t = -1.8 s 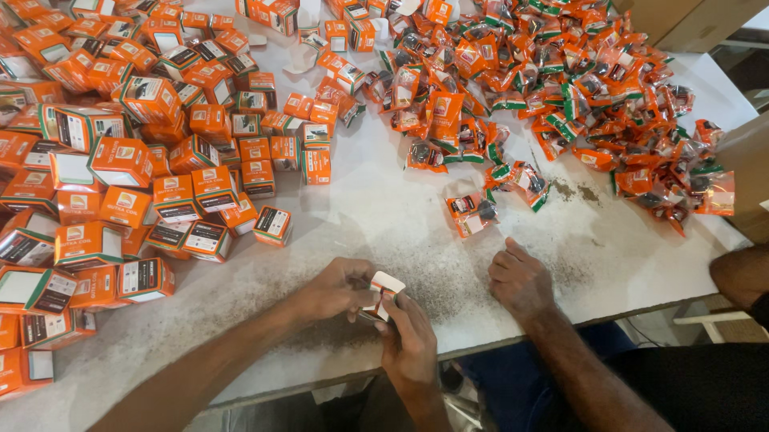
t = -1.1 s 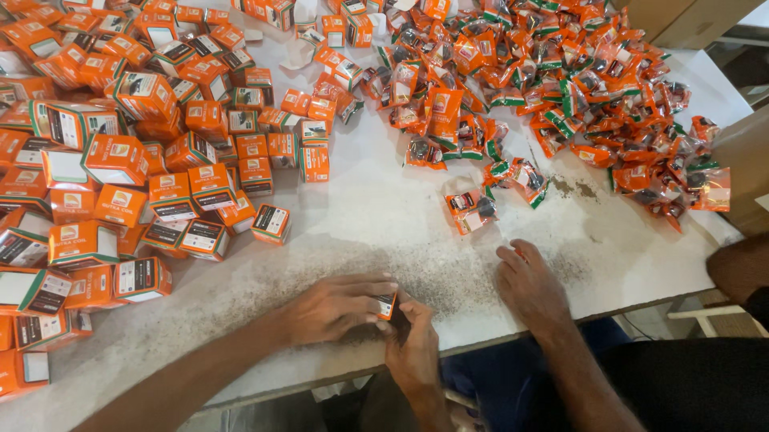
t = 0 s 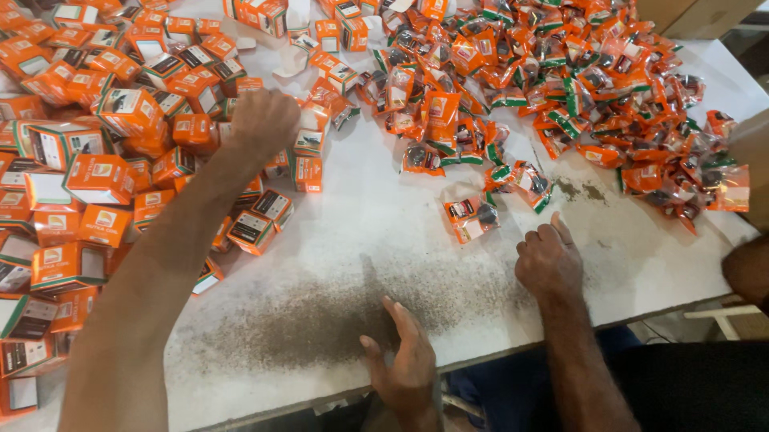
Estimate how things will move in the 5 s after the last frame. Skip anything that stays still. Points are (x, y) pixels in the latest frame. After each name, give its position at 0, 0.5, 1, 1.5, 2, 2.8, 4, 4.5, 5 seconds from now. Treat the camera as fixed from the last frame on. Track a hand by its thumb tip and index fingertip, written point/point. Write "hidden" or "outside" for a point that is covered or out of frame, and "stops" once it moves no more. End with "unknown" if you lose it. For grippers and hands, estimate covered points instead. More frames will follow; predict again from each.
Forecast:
small orange carton: (345, 212) (429, 304) (403, 319) (384, 323) (385, 321) (378, 317) (391, 325) (392, 332) hidden
orange and green plastic packet: (470, 217) (470, 217) (482, 215) (385, 225) (384, 328) (379, 319) hidden hidden hidden
left hand: (286, 116)/(279, 99) (425, 308)/(420, 300) (489, 230)/(498, 190) (379, 240)/(375, 224) (372, 353)/(380, 316) (371, 305)/(369, 296) (380, 338)/(385, 322) (358, 353)/(379, 341) (269, 216)/(250, 176)
right hand: (363, 338)/(397, 306) (405, 327)/(453, 300) (368, 334)/(421, 297) (364, 342)/(390, 310) (380, 335)/(395, 304) (370, 339)/(397, 305) (379, 336)/(410, 318) (382, 338)/(413, 320) (380, 333)/(414, 299)

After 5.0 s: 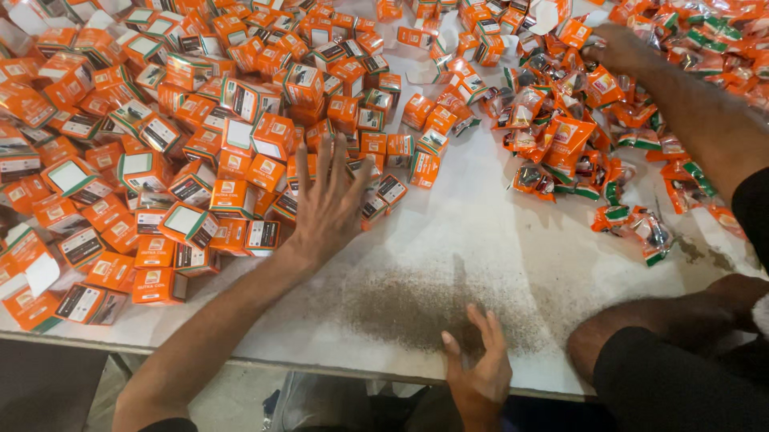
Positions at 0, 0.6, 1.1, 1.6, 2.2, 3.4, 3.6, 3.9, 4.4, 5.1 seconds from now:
orange and green plastic packet: hidden hidden (458, 120) (458, 120) (458, 120) (456, 224) (456, 243) (461, 330) (453, 332) hidden
left hand: (376, 201)/(372, 161) (386, 199)/(399, 166) (436, 59)/(423, 25) (481, 79)/(462, 41) (487, 178)/(482, 136) (448, 228)/(461, 210) (442, 254)/(451, 234) (435, 347)/(437, 342) (447, 338)/(459, 316) (459, 309)/(450, 296)
right hand: (448, 337)/(492, 313) (449, 344)/(482, 323) (628, 315)/(658, 285) (679, 354)/(698, 320) (703, 348)/(713, 302) (725, 353)/(714, 294) (720, 357)/(716, 302) (677, 363)/(675, 344) (442, 334)/(463, 310) (443, 334)/(475, 310)

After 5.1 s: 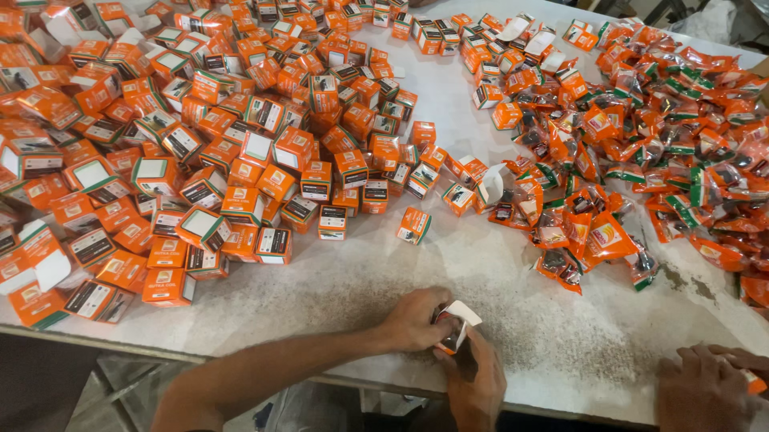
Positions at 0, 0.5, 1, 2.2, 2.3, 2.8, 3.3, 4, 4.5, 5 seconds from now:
small orange carton: (454, 328) (452, 330) (456, 343) (338, 193) stops
small orange carton: (458, 198) (458, 198) (458, 198) (464, 199) (465, 199) (493, 343) (502, 341) (464, 323) (473, 325) (471, 329)
orange and green plastic packet: (519, 202) (519, 202) (519, 202) (519, 202) (519, 202) (495, 216) (472, 231) (392, 111) (459, 349) (462, 341)
left hand: (456, 327)/(446, 314) (456, 318)/(451, 321) (444, 355)/(463, 335) (451, 211)/(474, 181) (461, 236)/(484, 217) (509, 232)/(514, 187) (461, 248)/(463, 198) (383, 125)/(395, 125) (449, 351)/(458, 340) (446, 353)/(464, 336)
right hand: (439, 352)/(471, 328) (441, 348)/(462, 326) (443, 353)/(480, 341) (434, 351)/(482, 327) (449, 353)/(503, 329) (465, 357)/(514, 339) (474, 346)/(526, 336) (449, 345)/(494, 322) (461, 341)/(463, 316) (443, 351)/(463, 316)

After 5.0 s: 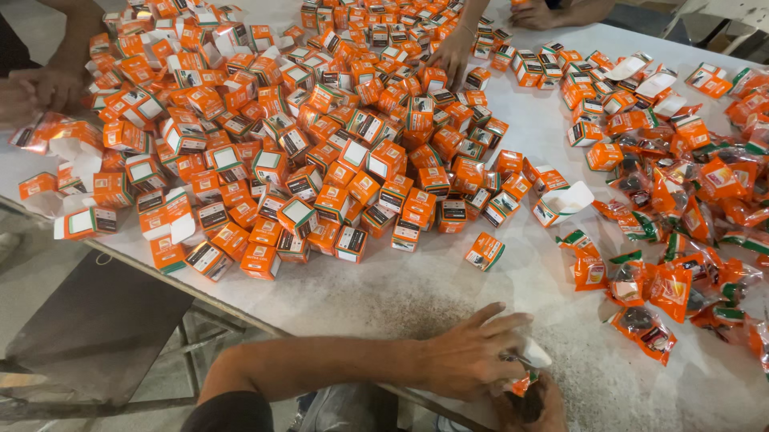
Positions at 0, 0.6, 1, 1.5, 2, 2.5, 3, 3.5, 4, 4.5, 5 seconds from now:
small orange carton: (529, 372) (522, 372) (515, 379) (515, 374) (512, 375) (504, 367) (505, 380) (509, 383) (431, 236) stops
orange and green plastic packet: (519, 380) (524, 367) (505, 369) (512, 370) (513, 368) hidden hidden hidden hidden hidden hidden
small orange carton: (562, 203) (562, 203) (562, 203) (562, 203) (562, 203) (562, 203) (562, 203) (562, 203) (562, 203) (608, 312) (575, 374)
orange and green plastic packet: (584, 260) (584, 260) (584, 260) (584, 260) (584, 260) (584, 260) (584, 260) (584, 260) (584, 260) (584, 260) (588, 333)
left hand: (499, 388)/(521, 376) (524, 369)/(509, 349) (475, 392)/(510, 344) (492, 375)/(508, 362) (500, 363)/(497, 351) (490, 357)/(493, 355) (486, 391)/(505, 377) (466, 387)/(487, 384) (520, 284)/(533, 270) (542, 341)/(579, 318) (575, 348)/(589, 322)
right hand: (493, 388)/(521, 357) (490, 388)/(520, 357) (484, 390)/(526, 369) (480, 389)/(527, 371) (481, 388)/(533, 374) (484, 392)/(505, 367) (483, 389)/(522, 384) (481, 387)/(523, 380) (517, 381)/(563, 372) (522, 384)/(611, 391) (517, 393)/(566, 382)

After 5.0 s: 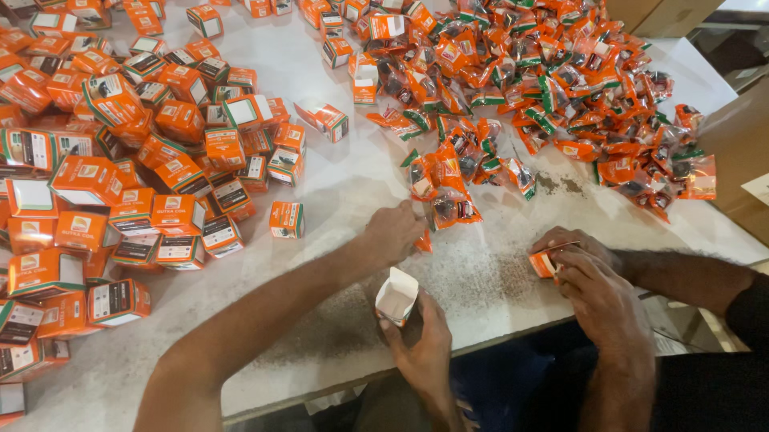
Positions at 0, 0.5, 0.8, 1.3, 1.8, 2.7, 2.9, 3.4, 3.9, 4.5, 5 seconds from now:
small orange carton: (396, 296) (395, 306) (395, 301) (397, 300) (391, 299) (388, 300) (386, 300) (390, 309) (395, 309) (138, 130) (114, 132)
orange and green plastic packet: (421, 234) (382, 328) (393, 318) (399, 305) (382, 298) hidden hidden hidden hidden hidden hidden
small orange carton: (246, 112) (246, 112) (246, 112) (246, 112) (246, 112) (246, 112) (246, 112) (246, 112) (246, 112) (246, 112) (427, 275)
left hand: (419, 251)/(419, 223) (370, 344)/(362, 330) (376, 319)/(389, 306) (397, 300)/(393, 293) (379, 304)/(377, 269) (383, 294)/(383, 288) (389, 293)/(380, 285) (379, 325)/(393, 300) (363, 329)/(376, 321) (235, 137)/(232, 106) (401, 311)/(423, 299)
right hand: (387, 321)/(417, 287) (387, 324)/(396, 296) (391, 318)/(399, 291) (385, 326)/(397, 294) (375, 323)/(400, 293) (378, 324)/(395, 297) (378, 324)/(395, 302) (382, 320)/(414, 303) (387, 321)/(420, 303) (375, 315)/(420, 279) (519, 275)/(511, 268)

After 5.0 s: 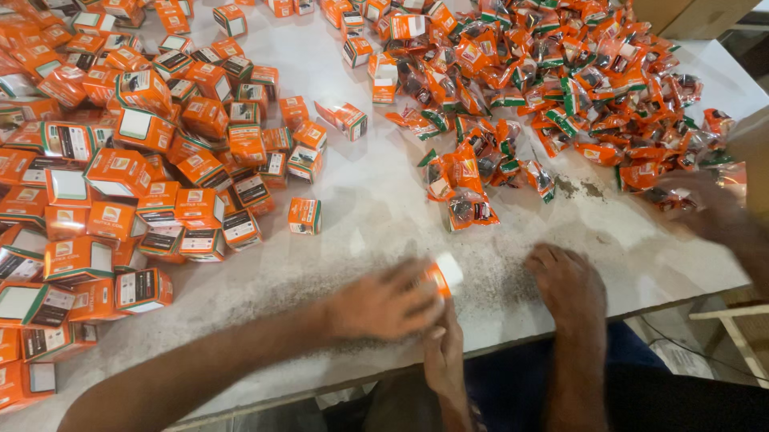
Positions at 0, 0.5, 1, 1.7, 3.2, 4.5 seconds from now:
small orange carton: (442, 276) (422, 293) (402, 294) (409, 306) (398, 294) (401, 303)
orange and green plastic packet: (471, 212) (438, 180) (361, 248) (398, 311) (395, 298) hidden
left hand: (414, 311)/(437, 299) (430, 197)/(441, 158) (359, 269)/(362, 245) (380, 327)/(405, 307) (386, 288)/(399, 287) (374, 330)/(393, 317)
right hand: (534, 280)/(527, 272) (404, 320)/(433, 288) (398, 321)/(431, 289) (405, 328)/(420, 298) (401, 318)/(400, 288) (404, 319)/(422, 300)

